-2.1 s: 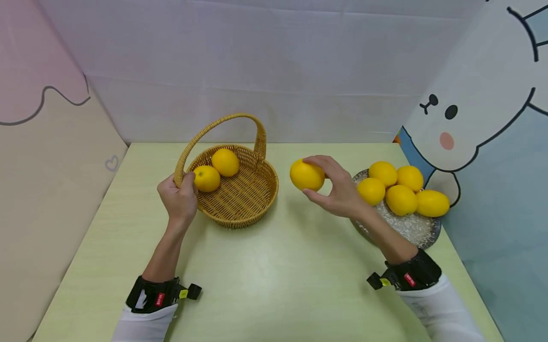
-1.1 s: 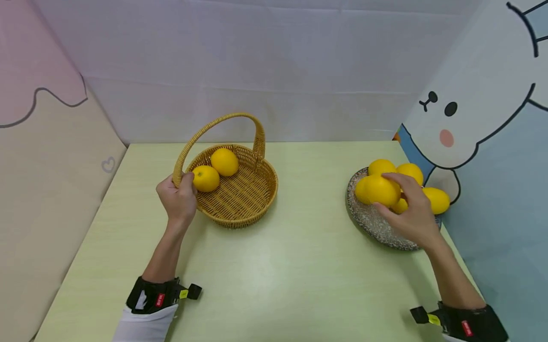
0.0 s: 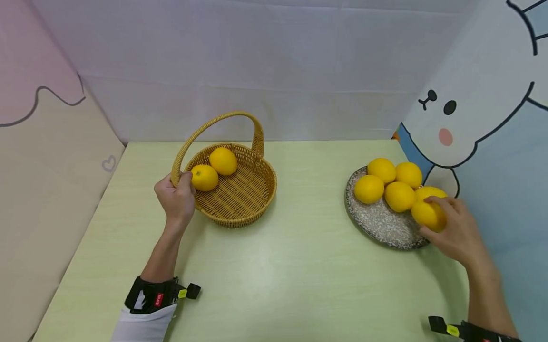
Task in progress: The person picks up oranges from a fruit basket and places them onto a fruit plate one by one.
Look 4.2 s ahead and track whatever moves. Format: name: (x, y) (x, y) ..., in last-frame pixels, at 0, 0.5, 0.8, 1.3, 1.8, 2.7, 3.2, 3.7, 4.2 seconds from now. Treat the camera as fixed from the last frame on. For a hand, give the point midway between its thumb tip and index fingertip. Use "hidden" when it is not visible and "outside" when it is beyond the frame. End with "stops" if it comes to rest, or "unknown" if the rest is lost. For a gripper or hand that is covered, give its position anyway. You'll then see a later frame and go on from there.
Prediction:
right hand: (424, 215) (418, 222) (417, 223) (414, 216) (401, 201) (334, 182) (290, 177) (251, 175) (219, 179)

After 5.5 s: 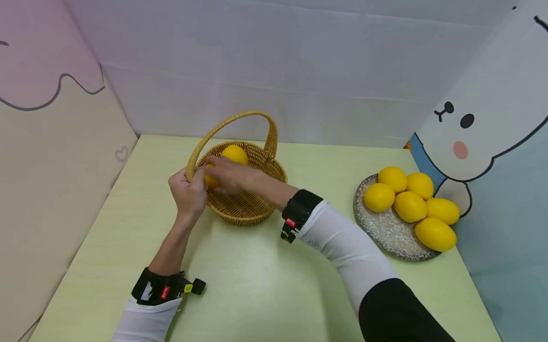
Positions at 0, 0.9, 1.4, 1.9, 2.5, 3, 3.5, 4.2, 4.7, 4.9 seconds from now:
yellow-orange citrus fruit: (212, 177) (217, 177) (223, 171) (230, 169) (249, 165) (273, 167) (311, 175) (365, 195) (391, 212) (397, 219)
right hand: (204, 180) (211, 178) (218, 172) (225, 170) (245, 167) (270, 169) (309, 177) (363, 196) (389, 214) (393, 220)

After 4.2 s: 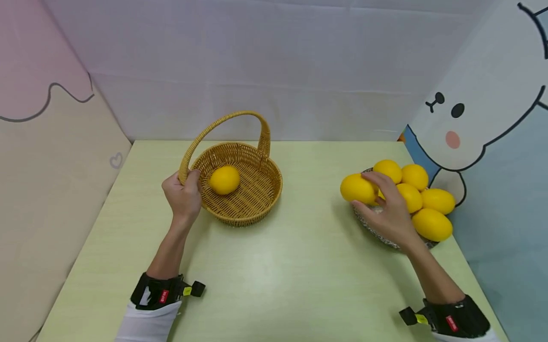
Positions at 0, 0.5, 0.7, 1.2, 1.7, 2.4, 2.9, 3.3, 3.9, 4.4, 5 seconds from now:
yellow-orange citrus fruit: (359, 189) (386, 205) (392, 212) (396, 224) (400, 226) stops
right hand: (357, 191) (384, 207) (389, 213) (393, 224) (395, 226) (399, 228) (397, 228) (393, 223) (388, 209) (339, 193) (276, 182)

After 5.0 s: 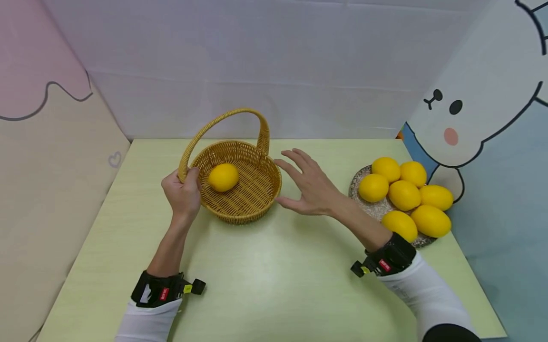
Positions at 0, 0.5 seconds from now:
right hand: (275, 180) (235, 176)

